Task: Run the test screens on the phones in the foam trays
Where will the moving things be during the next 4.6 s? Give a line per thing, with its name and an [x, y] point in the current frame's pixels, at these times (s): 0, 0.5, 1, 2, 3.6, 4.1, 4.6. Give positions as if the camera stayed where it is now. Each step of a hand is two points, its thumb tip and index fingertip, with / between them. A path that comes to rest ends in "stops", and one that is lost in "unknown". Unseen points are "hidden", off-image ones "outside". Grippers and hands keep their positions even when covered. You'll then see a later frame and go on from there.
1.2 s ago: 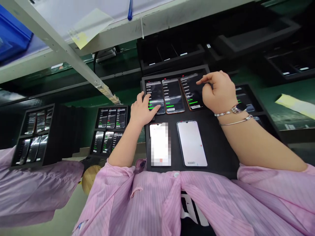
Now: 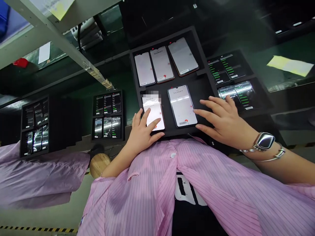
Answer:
black foam tray: [173, 84] [173, 84] [173, 84] hidden [172, 84] [156, 83] [156, 83]
left hand: [163, 134]/[159, 120] [149, 95]/[143, 82] [152, 83]/[148, 79] unknown
right hand: [196, 125]/[192, 113] [188, 84]/[176, 76] [177, 73]/[167, 72] unknown

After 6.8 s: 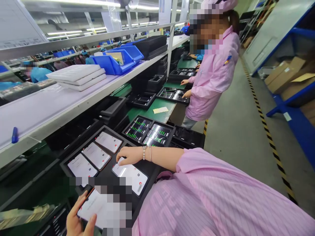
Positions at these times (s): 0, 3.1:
right hand: [119, 165]/[117, 163] [126, 160]/[124, 161]

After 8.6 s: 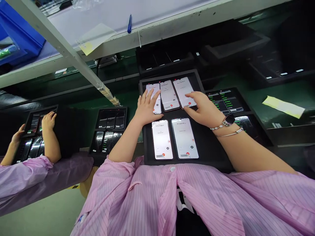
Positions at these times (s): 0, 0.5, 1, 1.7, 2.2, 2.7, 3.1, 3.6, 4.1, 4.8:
left hand: [162, 114]/[160, 90] [160, 108]/[154, 97] [162, 109]/[156, 100] [173, 157]/[171, 147] [166, 129]/[159, 114] [163, 165]/[166, 152] [165, 161]/[165, 142] [160, 115]/[155, 104] [161, 115]/[155, 105] [159, 150]/[151, 128]
right hand: [187, 106]/[185, 94] [197, 104]/[193, 98] [184, 107]/[176, 99] [203, 154]/[193, 148] [199, 127]/[195, 114] [198, 164]/[191, 153] [198, 148]/[191, 135] [179, 114]/[174, 107] [200, 127]/[191, 114] [192, 134]/[187, 115]

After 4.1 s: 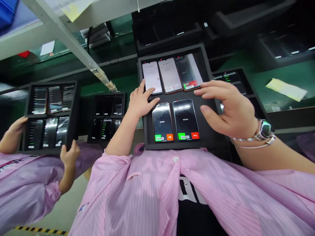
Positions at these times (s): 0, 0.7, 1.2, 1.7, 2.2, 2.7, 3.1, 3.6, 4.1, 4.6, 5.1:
left hand: [160, 99]/[154, 89] [157, 134]/[150, 113] [155, 97]/[148, 85] [155, 120]/[151, 106] [170, 111]/[165, 99] [162, 158]/[159, 140] [160, 130]/[154, 118] [164, 146]/[158, 125] [163, 142]/[157, 125] [164, 141]/[158, 123] [156, 107]/[147, 88]
right hand: [203, 106]/[194, 92] [193, 116]/[189, 96] [166, 101]/[164, 89] [190, 120]/[185, 107] [178, 95]/[174, 85] [209, 127]/[198, 116] [189, 125]/[184, 118] [197, 144]/[191, 129] [191, 145]/[185, 130] [189, 145]/[187, 125] [194, 95]/[188, 79]

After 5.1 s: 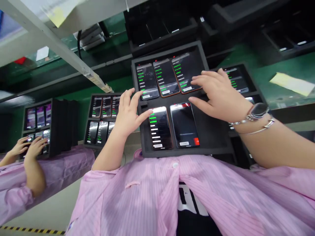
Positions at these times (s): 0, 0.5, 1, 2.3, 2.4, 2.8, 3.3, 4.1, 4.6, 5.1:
left hand: [152, 113]/[142, 93] [151, 80]/[142, 75] [153, 98]/[141, 83] [172, 103]/[168, 87] [172, 106]/[169, 94] [170, 100]/[168, 91] [171, 101]/[168, 93] [173, 103]/[169, 93] [173, 103]/[169, 92] [166, 92]/[155, 70]
right hand: [192, 99]/[185, 82] [162, 78]/[165, 70] [169, 93]/[164, 83] [185, 87]/[180, 84] [182, 92]/[179, 88] [178, 88]/[176, 87] [180, 89]/[178, 88] [180, 90]/[179, 88] [181, 89]/[178, 87] [197, 82]/[199, 59]

